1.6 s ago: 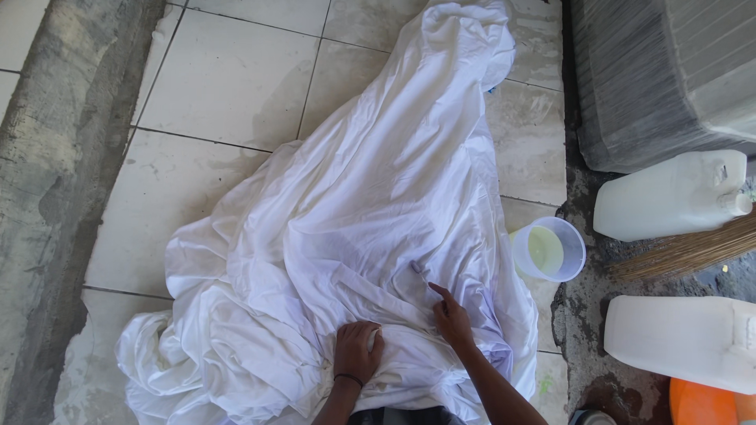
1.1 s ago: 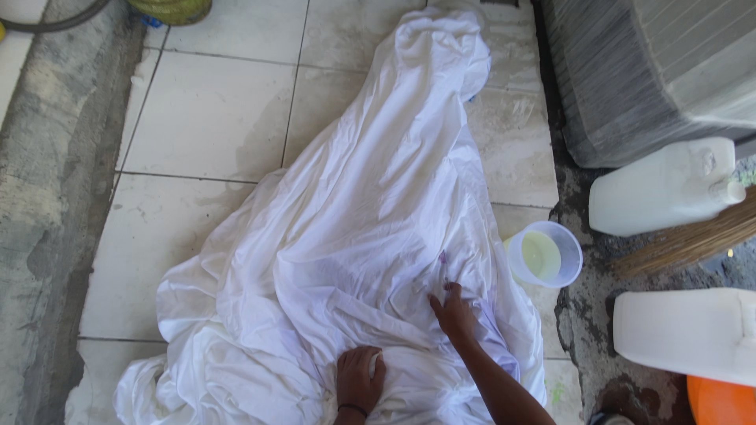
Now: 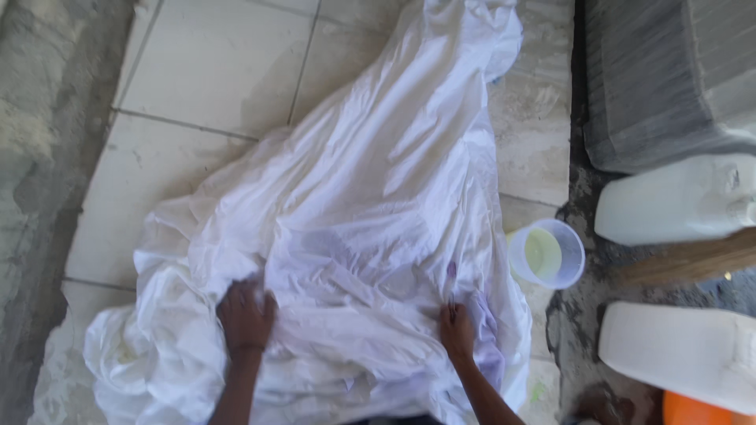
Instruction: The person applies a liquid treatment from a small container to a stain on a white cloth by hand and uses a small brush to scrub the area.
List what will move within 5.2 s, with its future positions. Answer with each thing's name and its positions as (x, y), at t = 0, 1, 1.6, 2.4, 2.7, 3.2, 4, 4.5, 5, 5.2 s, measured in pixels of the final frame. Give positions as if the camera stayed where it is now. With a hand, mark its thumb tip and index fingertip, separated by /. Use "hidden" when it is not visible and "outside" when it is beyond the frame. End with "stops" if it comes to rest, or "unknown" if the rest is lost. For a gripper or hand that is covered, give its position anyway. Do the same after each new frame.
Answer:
large white cloth: (343, 242) (344, 246) (343, 244) (349, 239) (350, 240) (360, 238) (352, 246) (356, 240) (350, 240) (351, 235)
clear toothbrush with purple head: (451, 292) (427, 307) (424, 331) (421, 324) (420, 328) (440, 299) (420, 289) (426, 275) (414, 267) (429, 262)
left hand: (272, 292)/(259, 281) (294, 341)/(284, 341) (381, 278)/(367, 254) (339, 228)/(336, 226) (365, 227)/(356, 219) (239, 225)/(237, 220) (347, 272)/(340, 258) (371, 336)/(363, 330) (365, 279)/(354, 254) (354, 286)/(339, 245)
right hand: (445, 304)/(447, 313) (425, 328)/(429, 340) (424, 359)/(436, 368) (420, 350)/(426, 358) (419, 352)/(426, 360) (428, 323)/(431, 329) (416, 309)/(424, 316) (422, 292)/(424, 297) (418, 278)/(417, 270) (426, 276)/(431, 281)

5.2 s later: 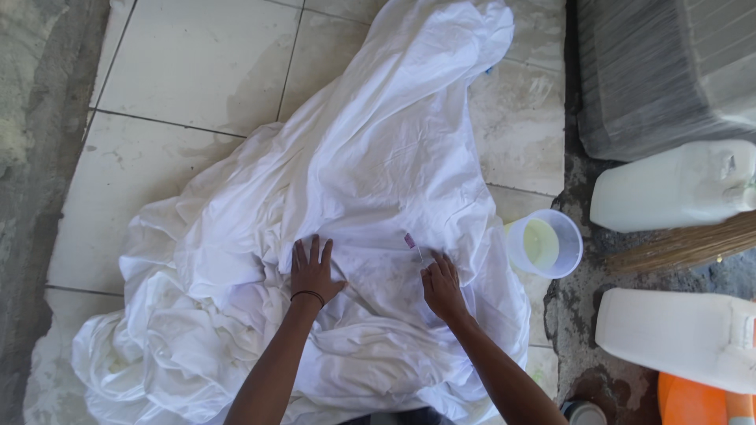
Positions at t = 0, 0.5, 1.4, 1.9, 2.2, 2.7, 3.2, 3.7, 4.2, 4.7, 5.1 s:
clear toothbrush with purple head: (423, 257) (406, 296) (396, 297) (403, 282) (401, 283) (459, 273) (545, 264) (416, 276) (393, 290) (387, 281) (389, 269)
left hand: (347, 283)/(331, 243) (380, 341)/(363, 326) (350, 277)/(333, 242) (327, 265)/(335, 241) (320, 266)/(336, 240) (363, 286)/(359, 266) (400, 351)/(404, 332) (397, 351)/(402, 330) (395, 352)/(398, 334) stops
right hand: (420, 272)/(425, 276) (407, 311)/(412, 321) (397, 305)/(410, 309) (401, 296)/(412, 307) (399, 295)/(411, 307) (453, 291)/(459, 287) (549, 272)/(541, 263) (429, 297)/(421, 277) (412, 302)/(400, 285) (404, 297)/(392, 279) (397, 293)/(387, 274)

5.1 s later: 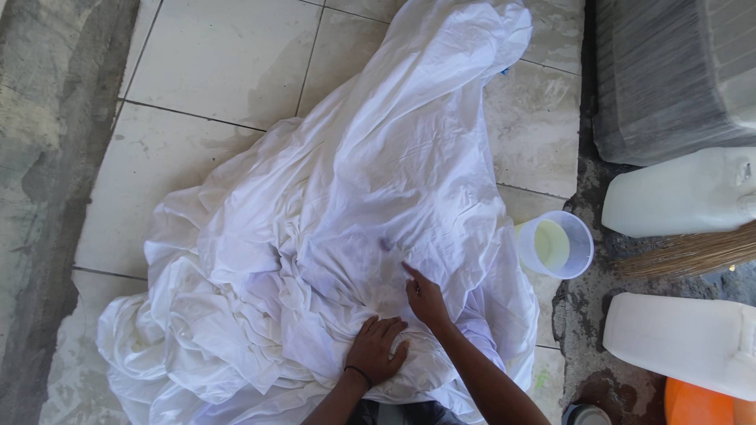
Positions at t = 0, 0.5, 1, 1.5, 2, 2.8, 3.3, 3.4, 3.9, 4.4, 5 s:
large white cloth: (358, 231) (359, 233) (366, 221) (366, 209) (346, 232) stops
clear toothbrush with purple head: (402, 262) (385, 274) (526, 255) (566, 257) (393, 284) (393, 261) (387, 281) (393, 265) (379, 268) (379, 289) (400, 266)
right hand: (409, 285)/(399, 267) (402, 293)/(388, 279) (522, 285)/(524, 261) (561, 279)/(560, 263) (411, 296)/(401, 279) (409, 277)/(396, 265) (405, 290)/(392, 277) (406, 282)/(394, 268) (391, 292)/(382, 269) (384, 310)/(381, 282) (402, 299)/(399, 271)

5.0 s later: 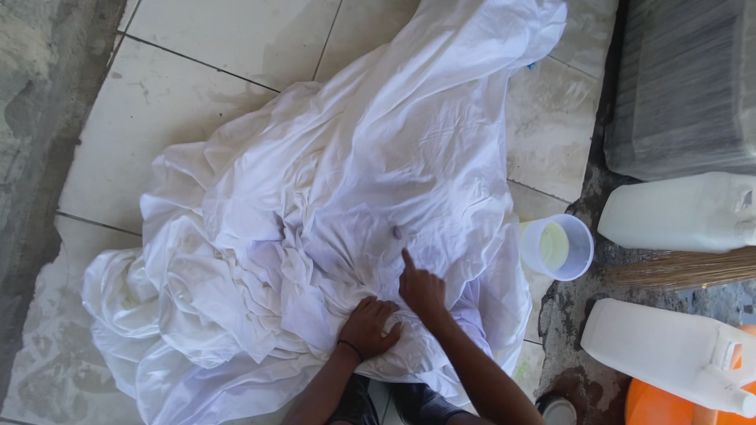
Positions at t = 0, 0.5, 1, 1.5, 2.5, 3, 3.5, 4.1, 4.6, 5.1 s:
large white cloth: (351, 210) (352, 211) (355, 209) (362, 201) (355, 211) (339, 210) (331, 212) (336, 214) (341, 215) (347, 212)
clear toothbrush with purple head: (404, 249) (404, 260) (405, 263) (403, 281) (487, 259) (408, 248) (406, 250) (401, 256) (383, 258) (384, 257)
right hand: (402, 282)/(403, 254) (405, 282)/(406, 257) (412, 287)/(408, 262) (424, 291)/(410, 273) (493, 280)/(489, 262) (420, 268)/(411, 253) (417, 272)/(408, 255) (409, 277)/(403, 257) (398, 274)/(388, 255) (400, 274)/(389, 255)

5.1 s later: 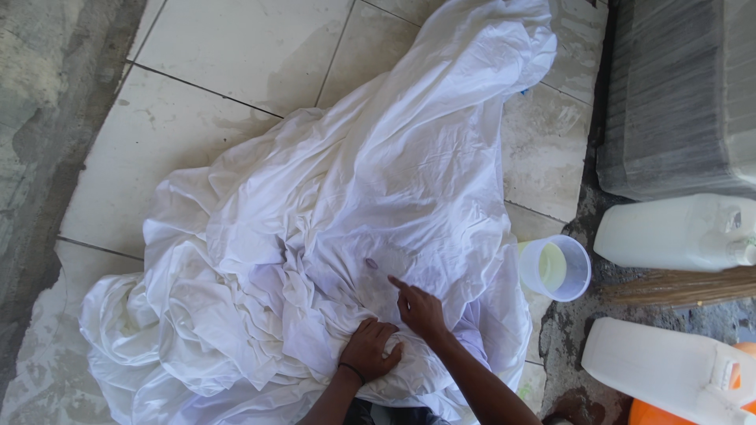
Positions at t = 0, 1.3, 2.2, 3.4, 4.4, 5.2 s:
clear toothbrush with purple head: (389, 277) (391, 270) (393, 280) (429, 279) (415, 272) (402, 277)
right hand: (404, 294)/(394, 275) (396, 297)/(391, 273) (407, 297)/(401, 276) (434, 302)/(430, 280) (423, 293)/(419, 270) (416, 294)/(408, 272)

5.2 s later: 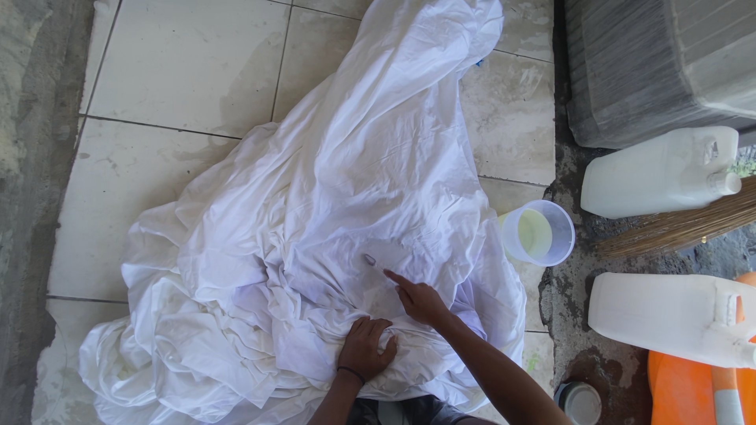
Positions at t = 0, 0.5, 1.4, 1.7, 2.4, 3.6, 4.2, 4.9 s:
large white cloth: (339, 234) (337, 236) (340, 234) (338, 235) (346, 233) (359, 216) (359, 223) (342, 230)
clear toothbrush with purple head: (385, 270) (382, 262) (374, 277) (372, 279) (393, 278) (445, 261) (453, 311) (452, 267)
left hand: (394, 339)/(391, 326) (394, 339)/(390, 326) (393, 339)/(389, 326) (392, 337)/(386, 329) (328, 252)/(313, 256) (285, 306)/(282, 308) (283, 309)/(277, 314) (241, 243)/(230, 242)
right hand: (401, 284)/(390, 264) (394, 278)/(389, 255) (387, 293)/(377, 273) (386, 295)/(379, 279) (398, 293)/(405, 293) (431, 286)/(441, 292) (460, 339)/(464, 340) (452, 291)/(456, 293)

